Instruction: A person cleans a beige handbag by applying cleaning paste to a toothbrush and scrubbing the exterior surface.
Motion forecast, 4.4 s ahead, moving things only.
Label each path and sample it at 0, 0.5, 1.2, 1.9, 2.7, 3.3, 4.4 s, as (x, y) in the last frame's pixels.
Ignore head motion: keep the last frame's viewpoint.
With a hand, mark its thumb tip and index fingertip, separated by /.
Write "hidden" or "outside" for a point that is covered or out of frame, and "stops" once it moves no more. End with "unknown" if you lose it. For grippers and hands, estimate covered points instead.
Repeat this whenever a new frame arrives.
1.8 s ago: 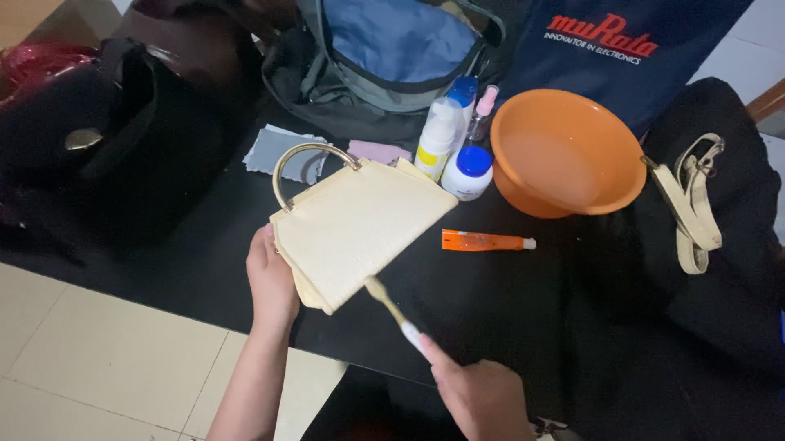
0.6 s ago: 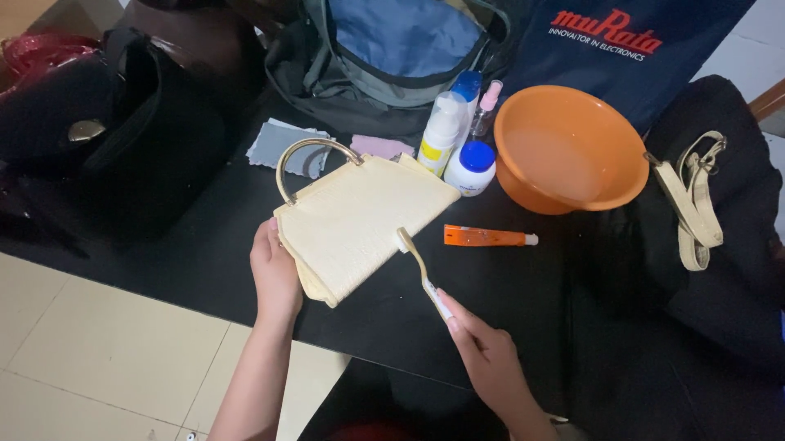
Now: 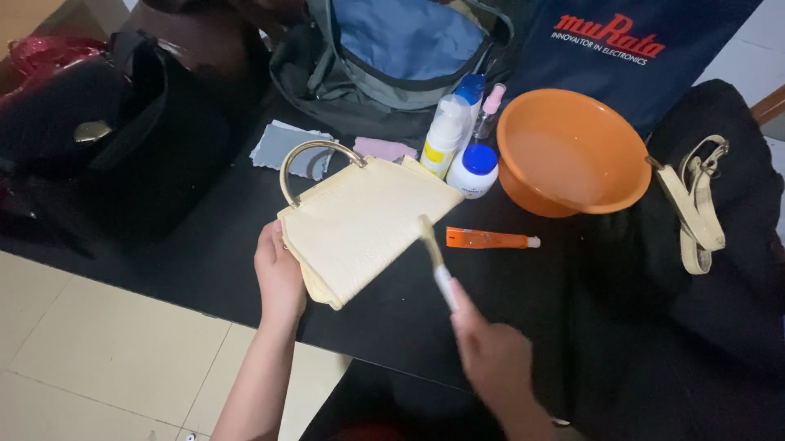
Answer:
toothbrush: (442, 271) (414, 298) (439, 284) (477, 233) (474, 251) (493, 243) (483, 242)
right hand: (453, 326)/(451, 287) (449, 332)/(439, 298) (461, 324)/(459, 290) (491, 279)/(479, 256) (503, 290)/(497, 255) (511, 295)/(505, 256) (498, 284)/(485, 259)

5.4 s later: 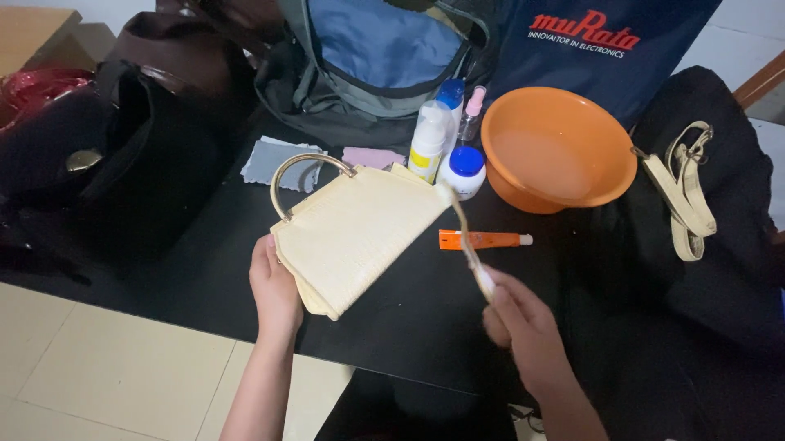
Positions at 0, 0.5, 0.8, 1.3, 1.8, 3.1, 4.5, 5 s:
beige handbag: (356, 235) (360, 236) (363, 237) (369, 244) (367, 241) (385, 250) stops
toothbrush: (475, 262) (417, 327) (429, 322) (419, 341) (459, 285) (358, 312) (383, 295) (357, 329)
left hand: (273, 236)/(290, 232) (275, 234)/(292, 231) (274, 235)/(293, 230) (286, 238)/(295, 224) (283, 240)/(294, 225) (296, 267)/(308, 251) stops
right hand: (499, 289)/(478, 269) (459, 353)/(443, 327) (466, 361)/(453, 330) (466, 365)/(454, 335) (484, 330)/(480, 302) (369, 367)/(373, 314) (386, 353)/(387, 301) (371, 383)/(374, 331)

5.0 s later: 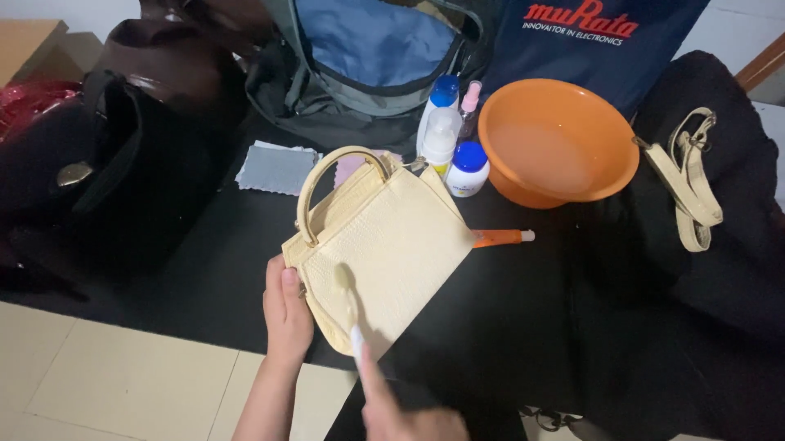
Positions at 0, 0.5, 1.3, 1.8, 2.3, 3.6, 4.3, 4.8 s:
toothbrush: (357, 337) (410, 281) (409, 275) (342, 353) (329, 305) (347, 306) (376, 356) (366, 356)
right hand: (373, 391)/(373, 339) (404, 354)/(412, 298) (402, 349)/(410, 290) (367, 393)/(354, 353) (349, 384)/(340, 319) (375, 385)/(361, 321) (409, 431)/(386, 358) (397, 427)/(372, 356)

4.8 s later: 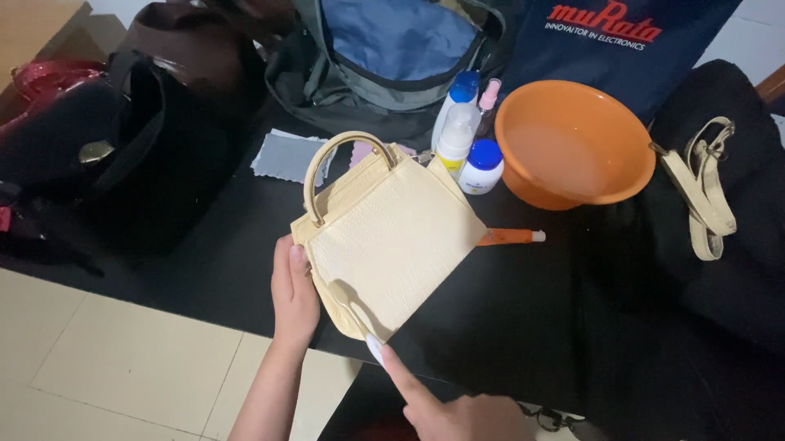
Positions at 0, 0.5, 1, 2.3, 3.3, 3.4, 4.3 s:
toothbrush: (374, 344) (381, 349) (350, 313) (379, 347) (382, 346) (373, 334) (362, 326)
right hand: (401, 415)/(380, 345) (415, 412)/(387, 357) (380, 385)/(362, 321) (414, 413)/(391, 356) (422, 402)/(398, 356) (414, 390)/(388, 341) (405, 376)/(376, 329)

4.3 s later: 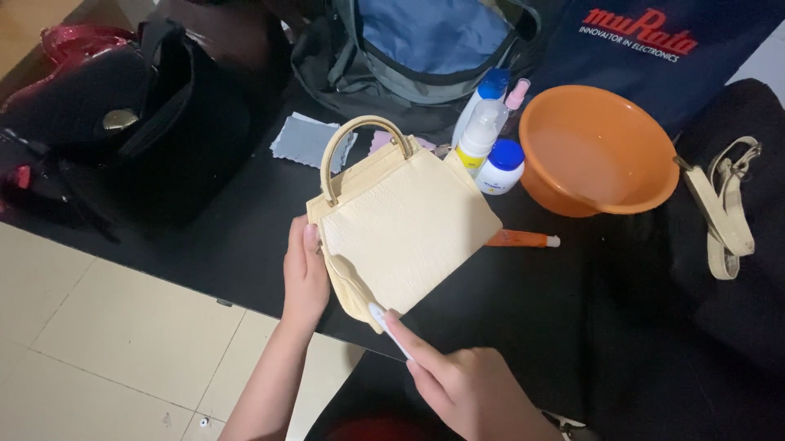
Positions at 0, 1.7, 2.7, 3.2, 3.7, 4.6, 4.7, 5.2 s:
toothbrush: (377, 314) (420, 364) (423, 375) (363, 286) (381, 333) (354, 277) (356, 286) (431, 371)
right hand: (415, 367)/(391, 318) (463, 428)/(438, 367) (462, 440)/outside (394, 343)/(379, 289) (419, 401)/(396, 340) (387, 339)/(370, 284) (389, 349)/(372, 295) (479, 438)/(445, 380)

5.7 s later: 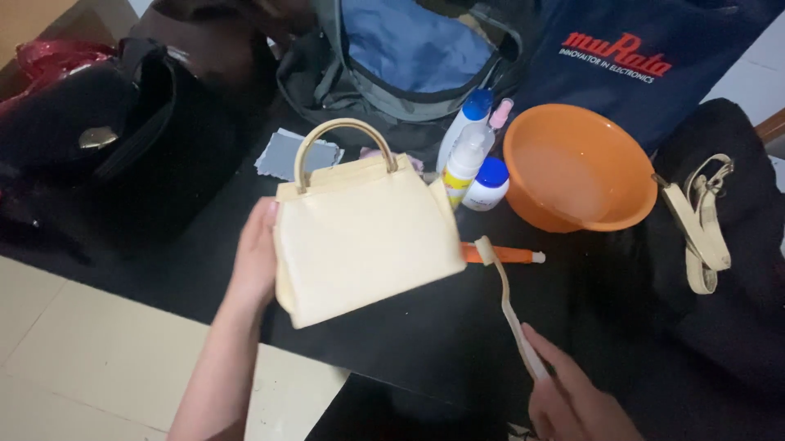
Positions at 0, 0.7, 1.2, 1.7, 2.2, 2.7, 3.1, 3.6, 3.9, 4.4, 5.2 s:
beige handbag: (365, 241) (361, 255) (363, 257) (363, 259) (366, 263) (361, 261) (361, 258) (364, 252) stops
toothbrush: (513, 318) (447, 245) (472, 289) (466, 278) (457, 254) (468, 292) (469, 302) (627, 196) (596, 200) (642, 161) (554, 236)
left hand: (275, 203)/(295, 216) (267, 213)/(311, 230) (280, 214)/(307, 226) (280, 216)/(307, 225) (281, 213)/(310, 222) (275, 209)/(302, 220) (274, 212)/(299, 223) (285, 208)/(302, 226) stops
right hand: (532, 370)/(525, 324) (468, 287)/(463, 255) (494, 333)/(489, 300) (485, 320)/(479, 290) (479, 298)/(470, 270) (488, 339)/(484, 307) (491, 350)/(486, 322) (643, 220)/(637, 213) (624, 208)/(608, 206) (666, 207)/(663, 180) (556, 296)/(552, 255)

